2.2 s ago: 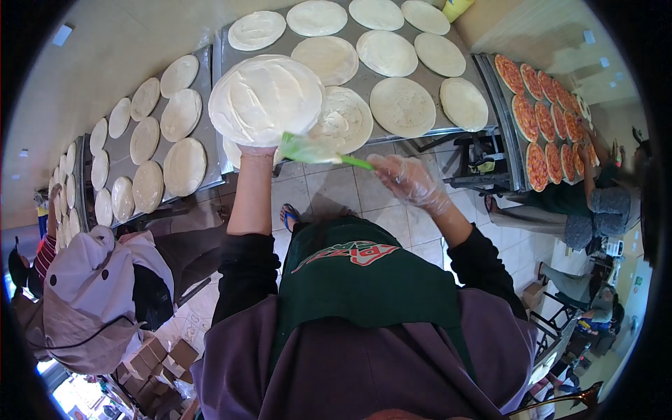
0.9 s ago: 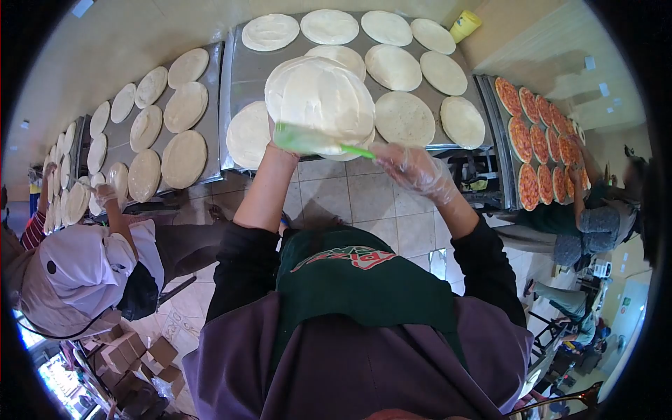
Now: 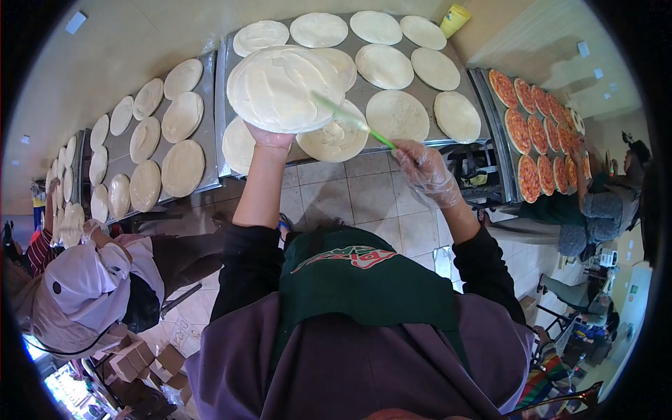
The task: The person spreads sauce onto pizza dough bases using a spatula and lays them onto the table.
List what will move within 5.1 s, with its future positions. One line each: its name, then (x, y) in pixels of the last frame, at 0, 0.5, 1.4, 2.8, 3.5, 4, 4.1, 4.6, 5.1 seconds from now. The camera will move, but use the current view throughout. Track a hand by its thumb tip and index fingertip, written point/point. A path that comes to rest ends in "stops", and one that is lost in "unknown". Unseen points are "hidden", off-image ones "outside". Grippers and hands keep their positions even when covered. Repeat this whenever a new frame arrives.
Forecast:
green spatula: (357, 123) (381, 109) (381, 126) (381, 120) (421, 117) (446, 122) (439, 122) (403, 119) (343, 166)
round pizza dough base: (286, 89) (296, 88) (238, 102) (256, 83) stops
round pizza dough base: (333, 133) (333, 133) (333, 133) (333, 133) (333, 133) (333, 133) (333, 133) (389, 88) (318, 209)
left hand: (243, 91)/(269, 67) (252, 93)/(278, 67) (208, 107)/(223, 87) (225, 98)/(227, 113) (242, 98)/(235, 111) (342, 169)/(347, 172) (317, 168)/(323, 169) (306, 134)/(320, 121) (276, 176)/(290, 151)
right hand: (395, 159)/(391, 147) (407, 150)/(405, 143) (389, 158)/(381, 159) (389, 144)/(381, 149) (434, 138)/(422, 144) (457, 142)/(447, 146) (451, 142)/(441, 146) (423, 140)/(415, 146) (382, 193)/(379, 184)

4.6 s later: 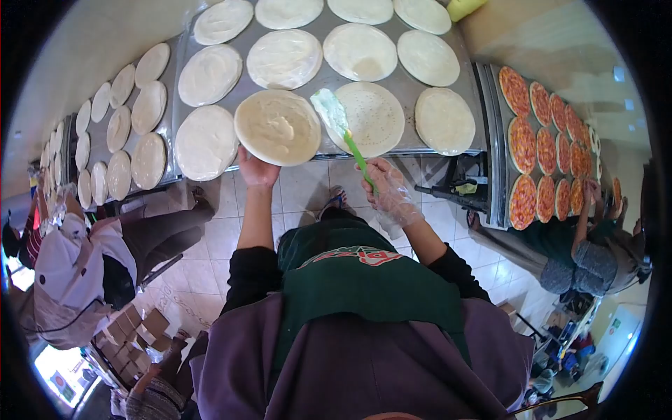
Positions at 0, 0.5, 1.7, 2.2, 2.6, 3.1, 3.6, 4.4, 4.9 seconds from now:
green spatula: (345, 136) (247, 207) (130, 352) (95, 329) (82, 280) (93, 251) (102, 256) (87, 257) (70, 273)
round pizza dough base: (277, 127) (245, 170) hidden hidden hidden hidden hidden hidden (75, 276)
left hand: (242, 144)/(260, 126) (200, 200)/(213, 173) unknown
right hand: (367, 166)/(358, 171) (287, 241)/(285, 229) (131, 345)/(133, 345) (101, 331)/(103, 330) (86, 281)/(87, 278) (93, 250)/(95, 247) (102, 257)/(105, 254) (88, 262)/(93, 259) (73, 283)/(76, 278)

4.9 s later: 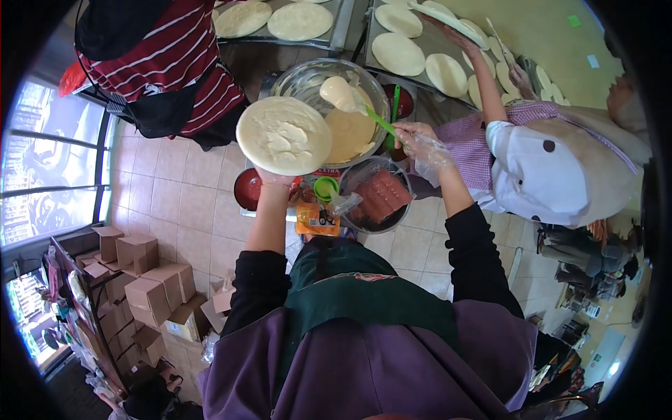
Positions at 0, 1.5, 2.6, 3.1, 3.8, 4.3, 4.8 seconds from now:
green spatula: (365, 110) (392, 102) (383, 106) (384, 123) (378, 160) (372, 143) (374, 129)
round pizza dough base: (285, 135) (323, 96) (327, 94) (317, 98) (302, 104) stops
left hand: (253, 139)/(274, 121) (278, 105)/(300, 78) (276, 105)/(303, 78) unknown
right hand: (394, 133)/(388, 132) (434, 156)/(424, 137) (421, 159)/(414, 138) (420, 174)/(414, 154) (424, 199)/(414, 179) (411, 186)/(403, 166) (411, 178)/(404, 160)

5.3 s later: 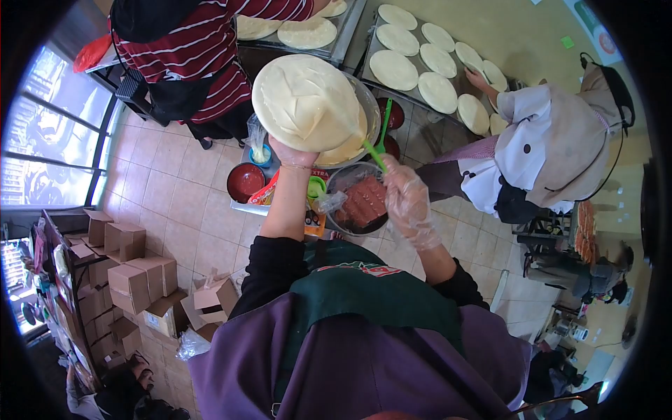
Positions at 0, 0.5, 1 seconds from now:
green spatula: (360, 138) (322, 155) (315, 144)
right hand: (387, 181)/(378, 164) (363, 189)/(355, 171) (358, 182)/(348, 159)

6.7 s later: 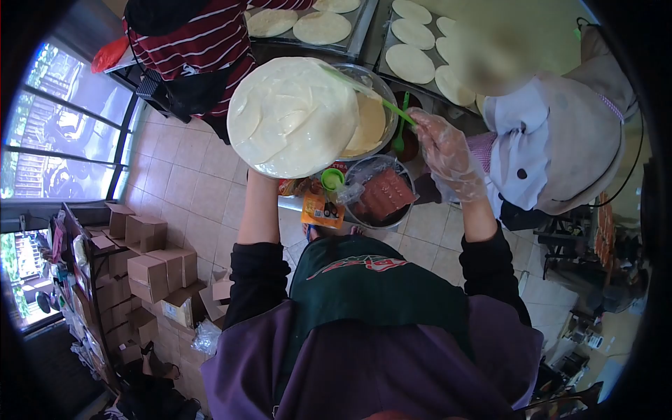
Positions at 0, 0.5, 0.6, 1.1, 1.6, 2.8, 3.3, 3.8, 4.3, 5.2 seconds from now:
green spatula: (373, 96) (343, 169) (340, 182) (398, 159) (439, 266) (576, 276) (593, 238) (593, 196) (585, 191) (599, 201)
round pizza dough base: hidden hidden hidden hidden hidden (568, 256) (579, 221) (586, 190) (589, 164) (598, 180)
right hand: (418, 129)/(410, 116) (397, 190)/(384, 175) (394, 198)/(386, 187) (422, 197)/(412, 194) (441, 302)/(427, 292) (571, 292)/(569, 288) (592, 251)/(588, 248) (592, 206)/(592, 204) (586, 203)/(584, 202) (602, 211)/(604, 204)

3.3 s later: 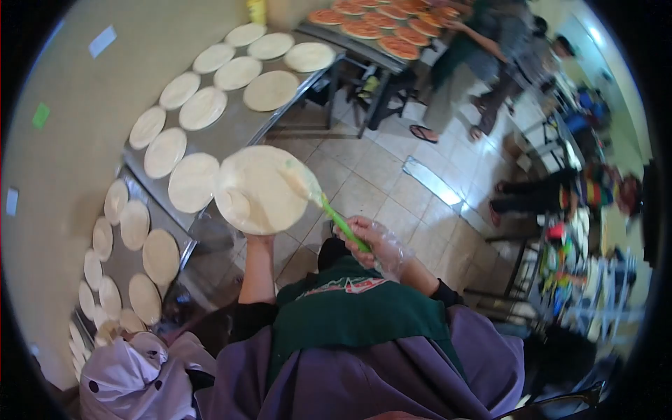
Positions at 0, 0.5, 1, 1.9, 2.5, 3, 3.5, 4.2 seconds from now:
green spatula: (323, 204) (288, 78) (277, 97) (281, 88) (280, 81) (282, 50) (291, 57) (297, 51)
round pizza dough base: (272, 238) (231, 166) (206, 113) (241, 81) (225, 83) (220, 78) (221, 66) (235, 108)
right hand: (352, 230)/(340, 234) (306, 86)/(305, 82) (297, 103)/(295, 105) (314, 71)/(296, 67) (315, 73)/(304, 68) (312, 48)/(308, 49) (322, 53)/(317, 54) (317, 50)/(315, 58)

